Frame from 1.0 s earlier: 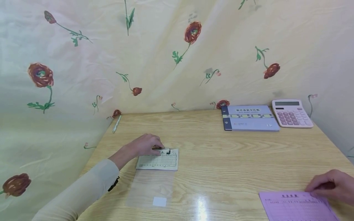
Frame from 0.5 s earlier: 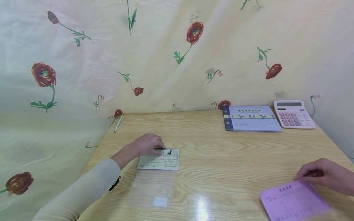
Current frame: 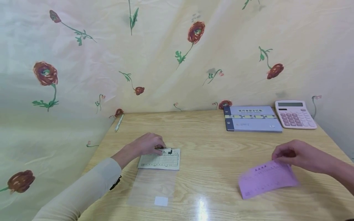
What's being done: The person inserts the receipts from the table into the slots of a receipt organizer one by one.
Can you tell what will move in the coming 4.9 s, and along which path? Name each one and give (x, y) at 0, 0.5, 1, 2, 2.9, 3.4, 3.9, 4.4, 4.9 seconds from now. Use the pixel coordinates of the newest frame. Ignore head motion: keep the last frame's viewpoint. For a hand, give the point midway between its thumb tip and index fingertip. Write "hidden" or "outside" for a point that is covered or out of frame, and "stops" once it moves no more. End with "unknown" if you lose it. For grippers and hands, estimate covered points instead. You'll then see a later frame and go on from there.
pink paper receipt: (268, 179) (232, 161) (206, 158) (175, 169) (164, 167) (163, 168) (162, 167) (161, 166) (160, 164)
right hand: (281, 161) (247, 147) (220, 144) (192, 155) (180, 153) stops

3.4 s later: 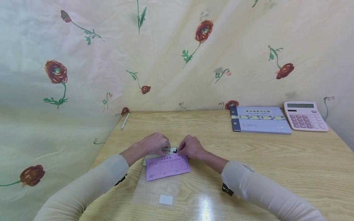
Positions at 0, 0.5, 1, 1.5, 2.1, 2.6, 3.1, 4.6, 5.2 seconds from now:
pink paper receipt: (168, 167) (167, 166) (166, 165) (166, 163) (164, 160) stops

